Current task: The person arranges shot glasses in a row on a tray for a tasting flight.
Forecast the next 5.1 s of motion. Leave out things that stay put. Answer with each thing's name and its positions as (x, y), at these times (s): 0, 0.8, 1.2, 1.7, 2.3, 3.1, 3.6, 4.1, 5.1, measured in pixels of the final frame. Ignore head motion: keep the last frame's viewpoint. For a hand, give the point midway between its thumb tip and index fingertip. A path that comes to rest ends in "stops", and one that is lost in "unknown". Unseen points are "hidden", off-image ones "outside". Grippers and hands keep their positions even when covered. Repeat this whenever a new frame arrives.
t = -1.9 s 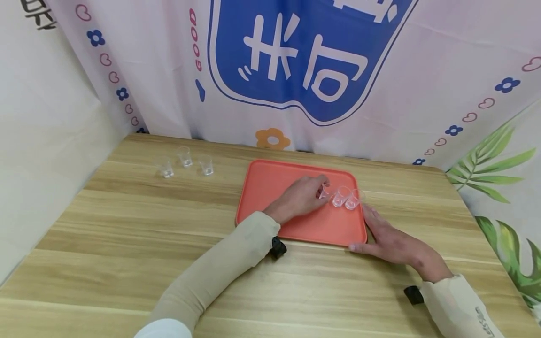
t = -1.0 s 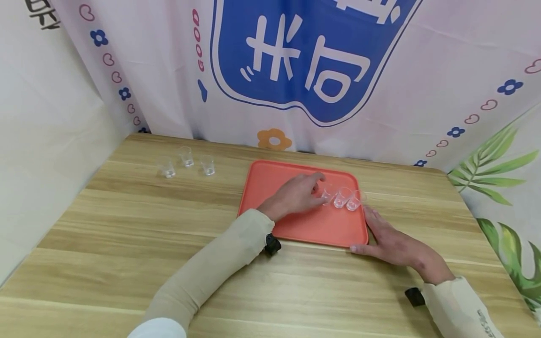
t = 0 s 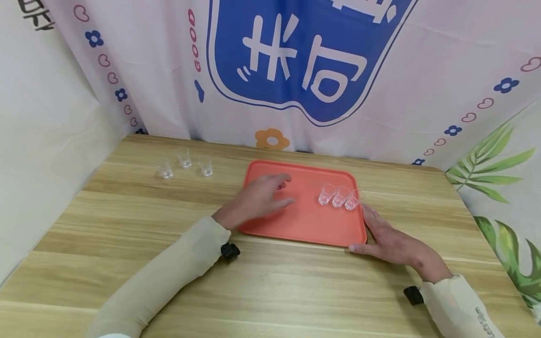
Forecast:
clear shot glass: (166, 170) (166, 170) (166, 170) (166, 170) (166, 170) (162, 168) (162, 169) (162, 169) (185, 172)
left hand: (284, 191) (231, 180) (204, 171) (183, 162) (166, 157) (160, 165) (160, 169) (160, 170) (184, 175)

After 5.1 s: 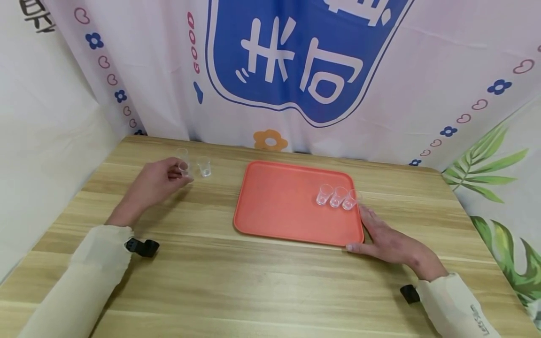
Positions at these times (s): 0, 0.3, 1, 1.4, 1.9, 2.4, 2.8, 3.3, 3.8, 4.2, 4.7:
clear shot glass: (183, 172) (196, 173) (235, 180) (250, 180) (273, 182) (290, 186) (298, 188) (305, 190) stops
left hand: (182, 175) (194, 176) (233, 183) (247, 184) (268, 187) (286, 190) (295, 191) (301, 192) stops

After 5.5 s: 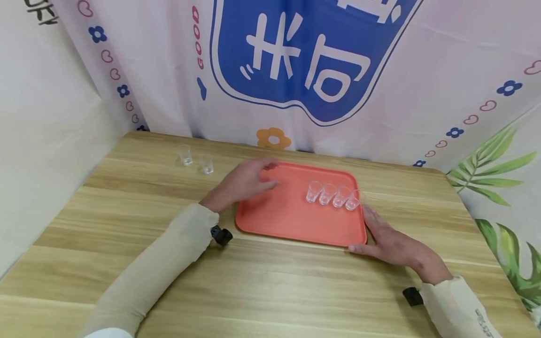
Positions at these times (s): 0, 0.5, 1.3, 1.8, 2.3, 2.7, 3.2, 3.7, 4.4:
left hand: (272, 174) (247, 163) (210, 153) (205, 154) (203, 154) (205, 159) (205, 164) (204, 165) (210, 165)

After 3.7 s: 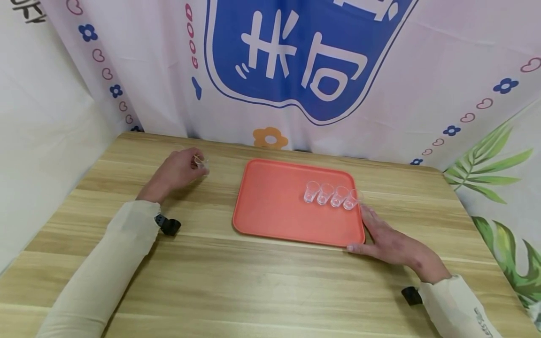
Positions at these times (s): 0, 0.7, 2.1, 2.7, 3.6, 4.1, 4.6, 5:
clear shot glass: (200, 163) (206, 163) (254, 177) (272, 182) (292, 186) (295, 187) stops
left hand: (199, 166) (206, 166) (251, 181) (268, 188) (288, 190) stops

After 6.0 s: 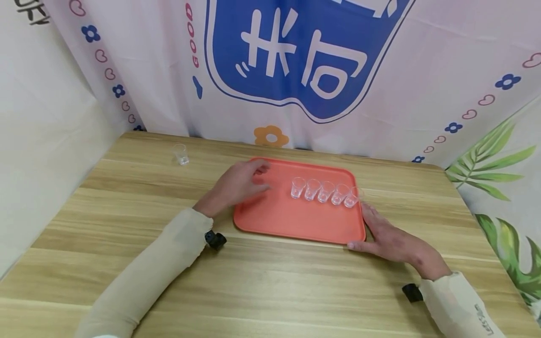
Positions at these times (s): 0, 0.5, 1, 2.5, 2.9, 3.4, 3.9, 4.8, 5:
clear shot glass: (182, 156) (182, 156) (182, 156) hidden hidden (179, 153) (178, 154) (193, 156) (205, 159)
left hand: (263, 178) (250, 172) (231, 168) (184, 146) (180, 147) (178, 149) (176, 151) (192, 156) (204, 159)

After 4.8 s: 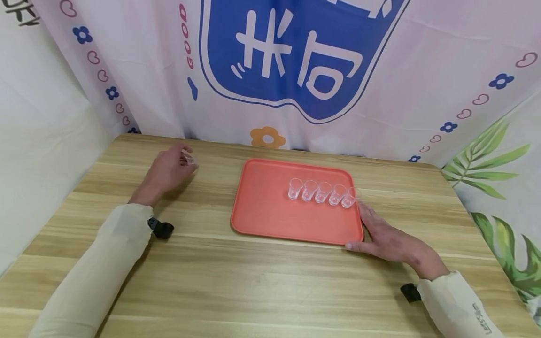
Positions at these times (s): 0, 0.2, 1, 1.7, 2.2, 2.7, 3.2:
clear shot glass: (188, 158) (201, 161) (256, 177) (278, 185) stops
left hand: (188, 158) (200, 161) (254, 183) (273, 189) stops

